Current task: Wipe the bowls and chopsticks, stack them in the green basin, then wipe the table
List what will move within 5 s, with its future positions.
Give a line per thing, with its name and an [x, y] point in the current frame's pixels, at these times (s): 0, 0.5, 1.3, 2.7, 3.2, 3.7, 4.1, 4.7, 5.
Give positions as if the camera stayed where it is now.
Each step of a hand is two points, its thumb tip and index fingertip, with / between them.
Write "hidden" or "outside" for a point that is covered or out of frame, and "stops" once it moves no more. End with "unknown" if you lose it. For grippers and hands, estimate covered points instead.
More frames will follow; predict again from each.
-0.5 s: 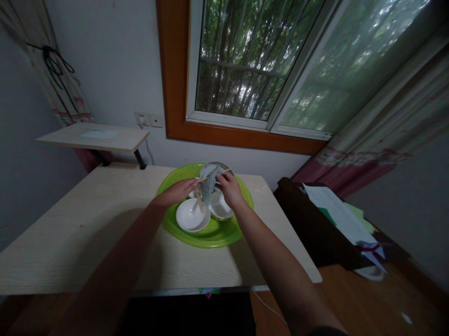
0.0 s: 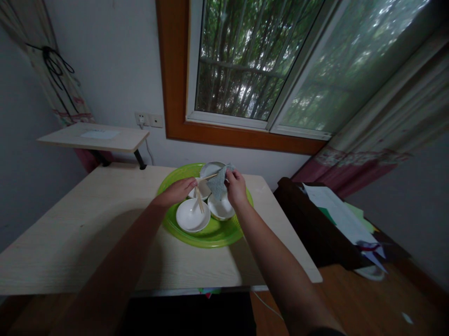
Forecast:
grey-blue cloth: [219, 181] [217, 183] [214, 187] [220, 182] [221, 180] [206, 187] [216, 180] [225, 177] [206, 188]

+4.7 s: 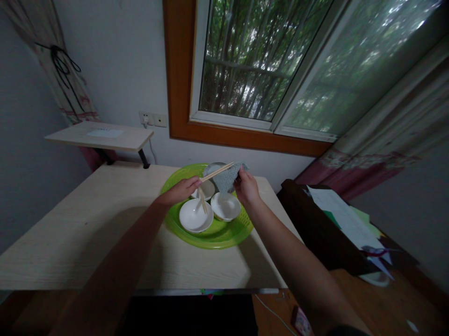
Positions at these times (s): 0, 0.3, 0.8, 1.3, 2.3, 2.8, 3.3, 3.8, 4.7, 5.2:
grey-blue cloth: [229, 177] [210, 188] [216, 181] [229, 180] [206, 197] [209, 204] [213, 205] [204, 195] [207, 200] [206, 200]
pair of wooden chopsticks: [214, 174] [214, 173] [212, 176] [212, 179] [195, 175] [189, 173] [186, 176] [191, 177] stops
left hand: [202, 183]/[198, 189] [202, 182]/[198, 189] [203, 183]/[201, 190] [201, 187]/[198, 194] [198, 177]/[200, 181] [190, 170]/[189, 178] [183, 166]/[182, 173] [199, 178]/[193, 178] stops
right hand: [241, 165]/[237, 170] [222, 172]/[219, 176] [224, 169]/[221, 172] [239, 168]/[236, 170] [200, 191]/[201, 196] [201, 194]/[204, 199] [210, 187]/[210, 191] [201, 188]/[197, 190] [201, 190]/[203, 189] [202, 193]/[202, 188]

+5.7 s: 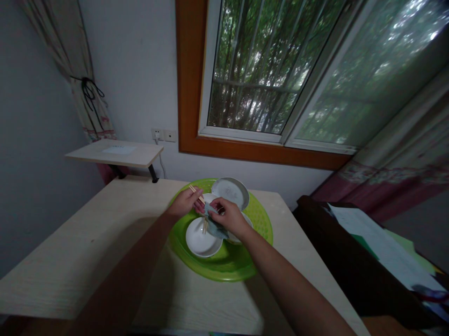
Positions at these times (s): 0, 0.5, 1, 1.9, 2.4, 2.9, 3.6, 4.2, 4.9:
grey-blue cloth: [215, 222] [214, 224] [216, 223] [218, 223] [222, 219] [210, 212] [216, 209] [220, 207] [213, 215]
pair of wooden chopsticks: [200, 197] [200, 199] [198, 196] [201, 197] [203, 196] [202, 206] [198, 199] [196, 190] [200, 198]
left hand: [205, 191]/[202, 199] [203, 187]/[200, 196] [193, 181]/[193, 190] [195, 182]/[192, 190] [190, 180]/[188, 187] [205, 189]/[200, 196] [189, 179]/[188, 187] [188, 175]/[186, 182] [195, 180]/[194, 186]
right hand: [210, 213]/[210, 207] [212, 216]/[211, 211] [217, 216]/[216, 212] [217, 212]/[216, 209] [229, 204]/[226, 202] [207, 210]/[206, 207] [220, 208]/[219, 203] [222, 202]/[222, 198] [213, 209]/[216, 203]

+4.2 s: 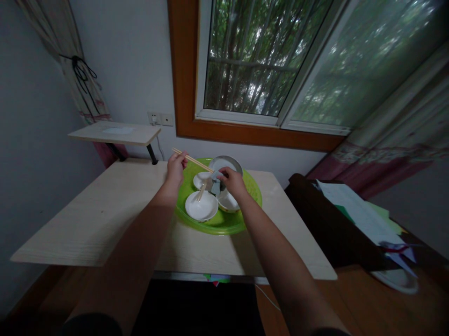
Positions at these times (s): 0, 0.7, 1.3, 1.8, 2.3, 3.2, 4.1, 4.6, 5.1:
grey-blue cloth: [217, 182] [210, 187] [216, 184] [224, 173] [224, 172] [210, 188] [207, 189] [211, 189] [218, 174]
pair of wooden chopsticks: [193, 160] [196, 166] [198, 163] [219, 191] [227, 192] stops
pair of wooden chopsticks: [202, 190] [202, 190] hidden hidden hidden [199, 162] [206, 170] [188, 161] [202, 164]
left hand: [186, 152]/[184, 159] [193, 156]/[192, 162] [197, 156]/[196, 162] [209, 184]/[213, 184] unknown
right hand: [218, 177]/[219, 174] [209, 181]/[213, 178] [213, 178]/[216, 175] [229, 169]/[230, 167] [234, 164]/[235, 164] [211, 179]/[215, 175] [210, 180]/[215, 176] [211, 180]/[215, 177] [221, 167]/[225, 166]

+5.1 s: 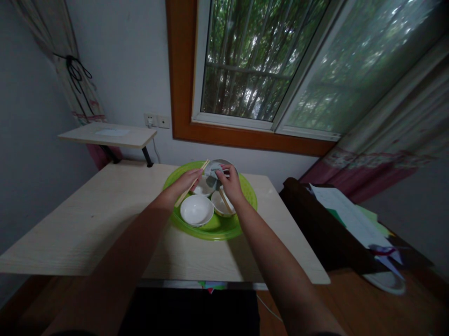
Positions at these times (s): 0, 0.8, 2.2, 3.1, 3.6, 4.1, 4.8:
grey-blue cloth: [213, 178] [237, 173] [217, 179] [237, 170] [221, 181] [219, 173] [216, 176]
pair of wooden chopsticks: [197, 168] [219, 172] [226, 166] [220, 174] [221, 167] [216, 177] [210, 177]
right hand: [217, 171]/[221, 170] [247, 164]/[252, 168] [221, 169]/[229, 169] [241, 164]/[246, 165] [221, 171]/[222, 175] [221, 170]/[222, 166] [217, 182]/[214, 177]

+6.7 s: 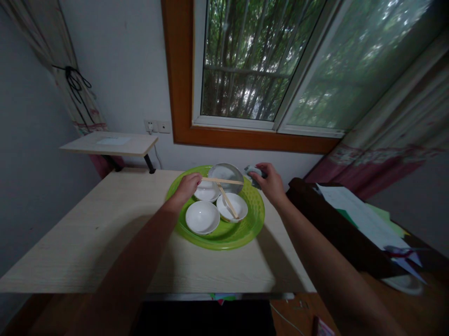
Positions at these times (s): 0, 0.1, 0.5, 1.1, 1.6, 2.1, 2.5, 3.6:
grey-blue cloth: [253, 175] [245, 174] [212, 186] [218, 185] [232, 187] [209, 185] [233, 185] [218, 184]
right hand: [249, 173]/[252, 167] [240, 175]/[241, 169] [211, 187]/[205, 182] [218, 188]/[216, 182] [232, 187]/[229, 182] [210, 186]/[207, 180] [233, 185]/[230, 181] [217, 188]/[217, 184]

